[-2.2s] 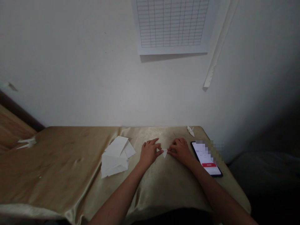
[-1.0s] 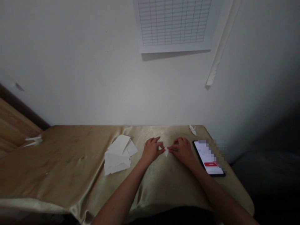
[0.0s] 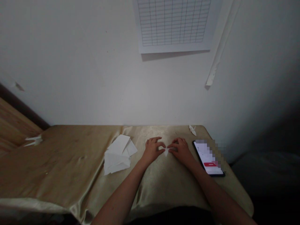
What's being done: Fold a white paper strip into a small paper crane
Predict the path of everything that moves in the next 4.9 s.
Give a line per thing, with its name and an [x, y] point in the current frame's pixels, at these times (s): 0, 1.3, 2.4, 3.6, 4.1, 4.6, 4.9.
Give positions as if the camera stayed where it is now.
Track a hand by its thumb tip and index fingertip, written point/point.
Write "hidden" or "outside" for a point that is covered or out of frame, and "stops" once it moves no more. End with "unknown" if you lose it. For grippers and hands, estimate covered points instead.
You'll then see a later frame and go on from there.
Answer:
right hand: [170, 150]/[168, 148] [169, 149]/[170, 148] [172, 148]/[169, 146] [171, 150]/[169, 148] [171, 147]/[171, 149] [173, 152]/[169, 153] [172, 153]/[169, 154]

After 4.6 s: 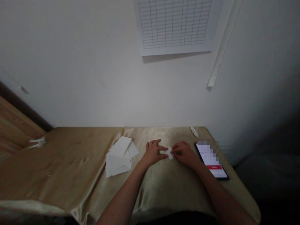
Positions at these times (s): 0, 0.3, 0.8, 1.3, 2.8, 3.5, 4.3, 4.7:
left hand: [167, 157]/[167, 150] [168, 156]/[167, 149] [168, 153]/[167, 150] stops
right hand: [174, 154]/[170, 154] [174, 155]/[171, 155] [171, 157]/[170, 155] [173, 153]/[171, 153] [173, 151]/[171, 149] stops

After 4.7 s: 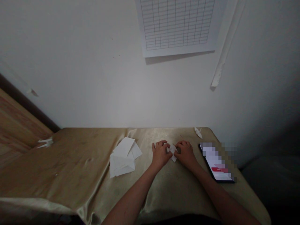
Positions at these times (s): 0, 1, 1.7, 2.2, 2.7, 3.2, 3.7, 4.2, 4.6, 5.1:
left hand: [170, 152]/[171, 148] [170, 154]/[171, 149] [173, 162]/[171, 149] [173, 162]/[171, 149] [173, 163]/[171, 149] [173, 162]/[171, 148] [171, 159]/[171, 148] unknown

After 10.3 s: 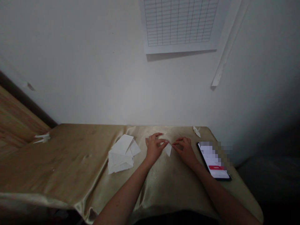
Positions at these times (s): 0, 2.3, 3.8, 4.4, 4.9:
left hand: [167, 142]/[167, 142] [168, 151]/[169, 149] [168, 149]/[167, 148] [167, 150]/[164, 147] [167, 150]/[165, 146]
right hand: [174, 145]/[173, 145] [176, 149]/[175, 149] [172, 152]/[172, 150] [169, 153]/[167, 154] [170, 160]/[170, 161]

